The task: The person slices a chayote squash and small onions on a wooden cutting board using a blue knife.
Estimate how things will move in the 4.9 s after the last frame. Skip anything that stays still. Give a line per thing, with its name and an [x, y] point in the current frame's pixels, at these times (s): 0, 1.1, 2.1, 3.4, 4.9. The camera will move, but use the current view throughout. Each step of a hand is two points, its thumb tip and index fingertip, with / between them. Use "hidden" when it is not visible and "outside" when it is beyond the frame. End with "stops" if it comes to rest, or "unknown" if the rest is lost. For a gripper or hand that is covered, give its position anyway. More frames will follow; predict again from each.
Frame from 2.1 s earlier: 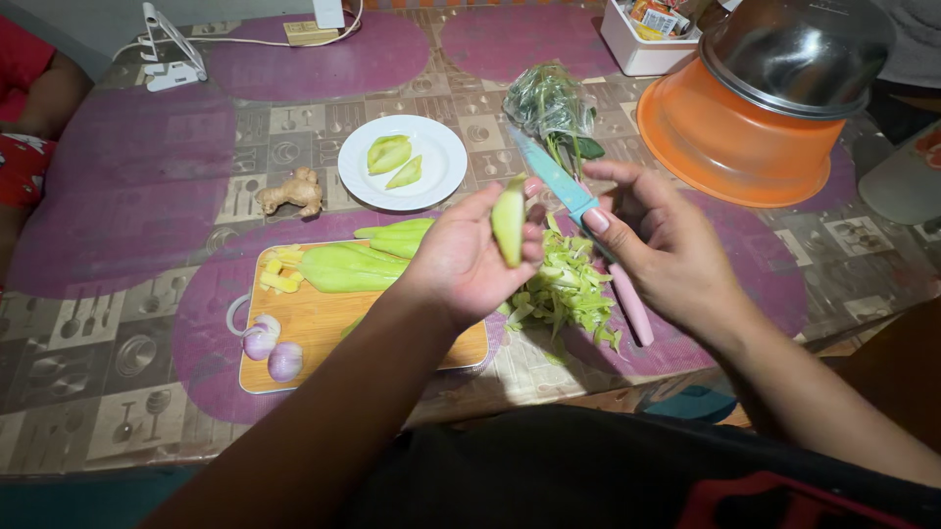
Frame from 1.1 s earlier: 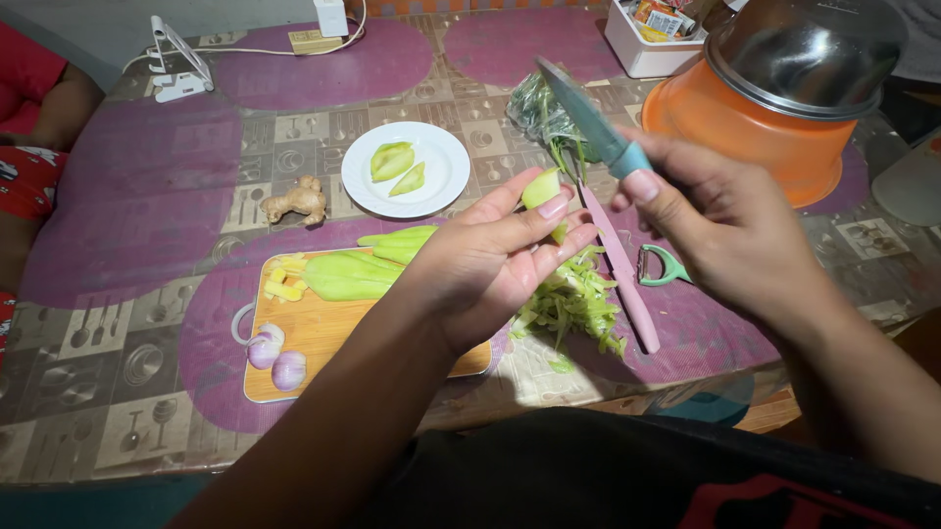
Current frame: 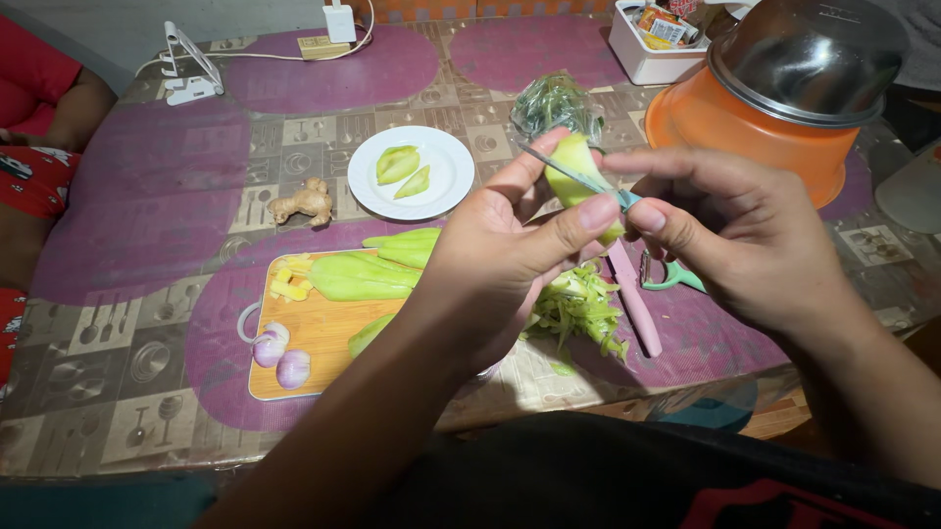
blue knife: [620, 198] [627, 204] [603, 286] [622, 215] [644, 194]
short chayote wedge: [579, 184] [551, 249] [427, 174] [418, 182] [418, 182]
slim chayote wedge: hidden hidden [442, 283] [536, 212] [577, 221]
left hand: [589, 204]/[566, 135] [548, 246]/[573, 227] [429, 191]/[433, 173] [546, 216]/[552, 209] [577, 213]/[604, 198]
right hand: [638, 217]/[616, 168] [648, 196]/[616, 169] [612, 290]/[610, 261] [641, 221]/[624, 215] [669, 177]/[649, 198]

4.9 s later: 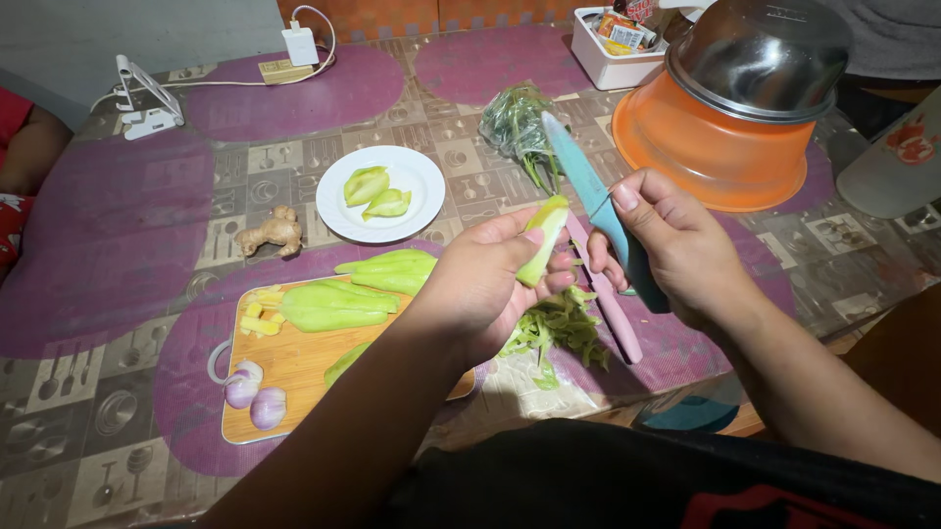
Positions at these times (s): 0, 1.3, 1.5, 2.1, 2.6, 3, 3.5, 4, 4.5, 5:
blue knife: [603, 210] [568, 216] [549, 224] [564, 276] [589, 303] [563, 296] [558, 307] [549, 298] [535, 284] [565, 236]
slim chayote wedge: [541, 241] [560, 253] [542, 252] [365, 194] [359, 212] stops
long chayote wedge: [347, 363] [347, 363] [347, 363] [347, 363] [347, 363] [371, 360] [370, 335] [387, 292] [462, 255] [468, 260]
left hand: [539, 234]/[565, 217] [557, 224]/[580, 246] [534, 220]/[558, 237] [376, 207]/[365, 175] [324, 217]/[327, 209] [378, 365]/[366, 339] [384, 346]/[364, 309] [381, 275]/[404, 260] [434, 215]/[476, 223] [468, 228]/[483, 220]
right hand: [624, 192]/[608, 213] [578, 217]/[568, 265] [567, 229]/[564, 288] [544, 286]/[558, 295] [587, 311]/[582, 304] [561, 303]/[555, 300] [556, 316]/[552, 309] [558, 294]/[545, 300] [549, 302]/[530, 278] [585, 237]/[565, 225]

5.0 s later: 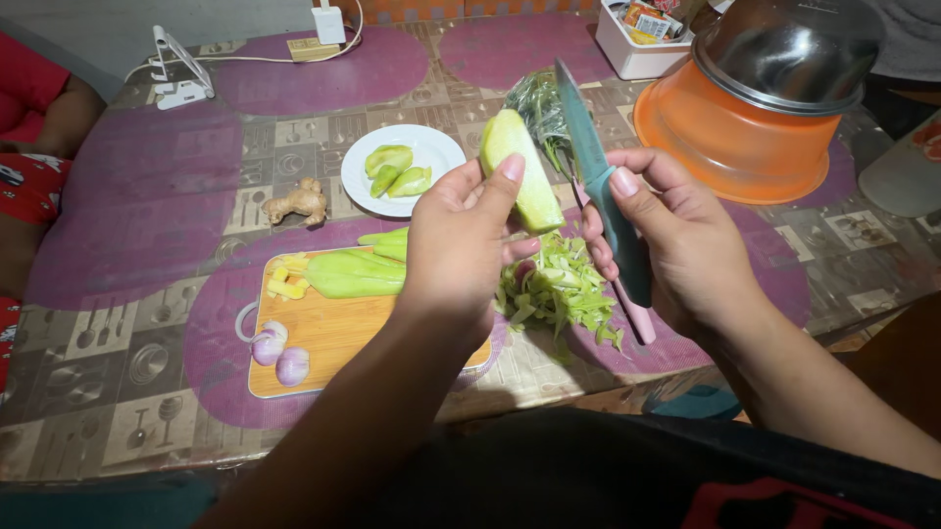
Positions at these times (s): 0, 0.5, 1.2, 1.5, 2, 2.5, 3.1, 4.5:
blue knife: [600, 179] [572, 214] [555, 196] [621, 165] [621, 170] [616, 190] [603, 186] [576, 197]
long chayote wedge: [520, 172] [513, 170] [522, 177] [523, 168] [565, 196] [571, 206] [567, 208] [561, 221]
left hand: [509, 164]/[521, 163] [478, 162]/[511, 169] [487, 167]/[515, 170] [482, 149]/[522, 161] [559, 176]/[558, 158] [550, 189]/[569, 206] [549, 180]/[567, 199] [550, 190]/[569, 204]
right hand: [620, 179]/[600, 170] [596, 230]/[574, 207] [577, 225]/[578, 205] [654, 163]/[628, 159] [638, 165]/[629, 176] [629, 184]/[619, 208] [613, 190]/[604, 218] [595, 192]/[595, 249]

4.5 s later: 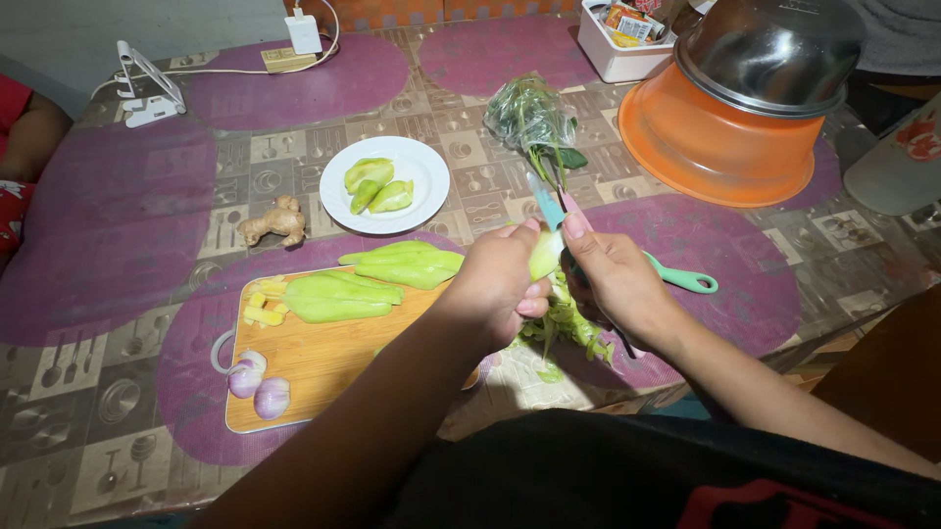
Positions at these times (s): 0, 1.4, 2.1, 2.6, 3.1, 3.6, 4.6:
blue knife: [559, 228] [551, 238] [578, 223] [568, 227] [550, 241] [564, 250] [565, 245]
long chayote wedge: [544, 254] [530, 216] [531, 213] [532, 225] [520, 238] [483, 240] [413, 237]
left hand: [531, 221]/[552, 235] [496, 206]/[529, 221] [514, 194]/[502, 173] [523, 219]/[514, 195] [506, 230]/[497, 217] [458, 229]/[486, 227] [416, 222]/[399, 206]
right hand: [577, 222]/[581, 280] [551, 241]/[538, 247] [569, 193]/[544, 221] [534, 233]/[537, 246] [522, 246]/[525, 258] [535, 258]/[548, 261] [572, 244]/[569, 251]

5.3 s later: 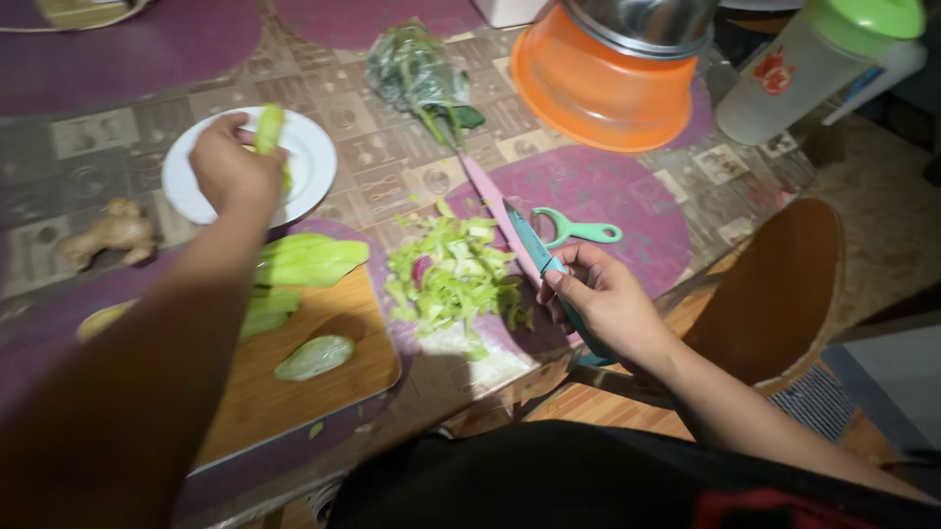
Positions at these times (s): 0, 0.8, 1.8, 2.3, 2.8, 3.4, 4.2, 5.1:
blue knife: [548, 266] [282, 465] [204, 469] [214, 463] [215, 455] [225, 445] [299, 389] [496, 284]
long chayote wedge: [269, 135] [214, 441] [227, 426] [220, 421] [218, 418] [223, 413] [234, 396] [273, 147]
left hand: [282, 156]/[243, 127] [202, 450]/[172, 452] [207, 438]/[203, 430] [201, 437]/[197, 429] [200, 437]/[190, 420] [204, 430]/[191, 416] [221, 409]/[163, 400] [273, 123]/[234, 124]
right hand: [552, 274]/[547, 274] [292, 493]/[271, 469] [209, 494]/[227, 480] [231, 502]/[232, 467] [236, 488]/[241, 476] [235, 482]/[253, 468] [288, 411]/[306, 411] [493, 303]/[499, 312]

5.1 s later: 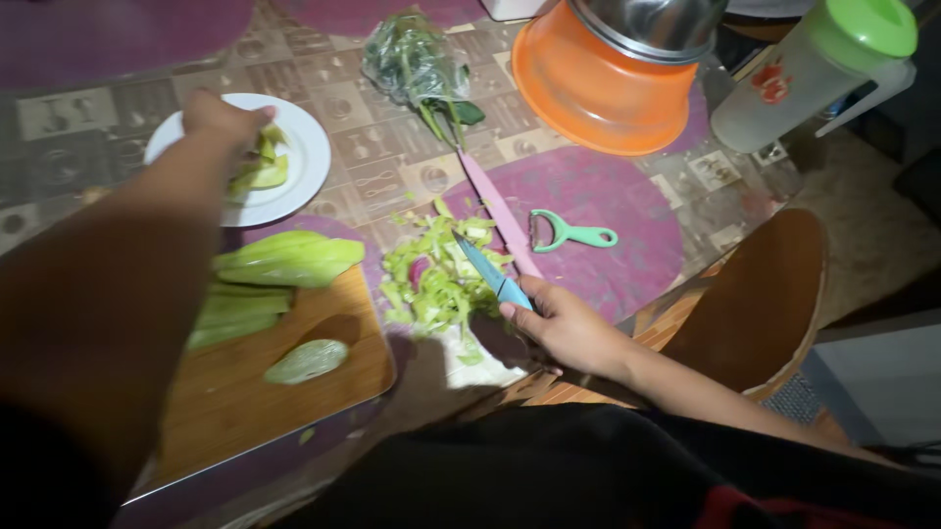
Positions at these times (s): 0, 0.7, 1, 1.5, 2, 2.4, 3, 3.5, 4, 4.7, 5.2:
blue knife: [509, 291] [426, 332] [384, 364] [329, 419] [375, 393] [457, 330] [434, 332] [420, 324] [380, 392] [397, 365] [389, 349]
long chayote wedge: [268, 140] [262, 159] stops
pale oval chayote wedge: [307, 361] [331, 367] [299, 341] [322, 327] [369, 320] [423, 307] [423, 290] [394, 293] [378, 318] [384, 329] hidden
left hand: [269, 115]/[226, 115] [323, 394]/[316, 366] [250, 326]/[299, 338] [270, 343]/[295, 347] [331, 336]/[344, 347] [393, 313]/[411, 312] [394, 298]/[406, 300] [368, 300]/[381, 301] [349, 353]/[350, 361] [325, 376]/[332, 396] [319, 369]/[333, 391]
right hand: [506, 310]/[510, 319] [417, 348]/[424, 354] [389, 370]/[385, 384] [332, 442]/[328, 416] [373, 419]/[379, 383] [457, 333]/[451, 344] [430, 342]/[430, 326] [424, 328]/[422, 342] [383, 410]/[381, 390] [406, 383]/[410, 361] [399, 367]/[407, 351]

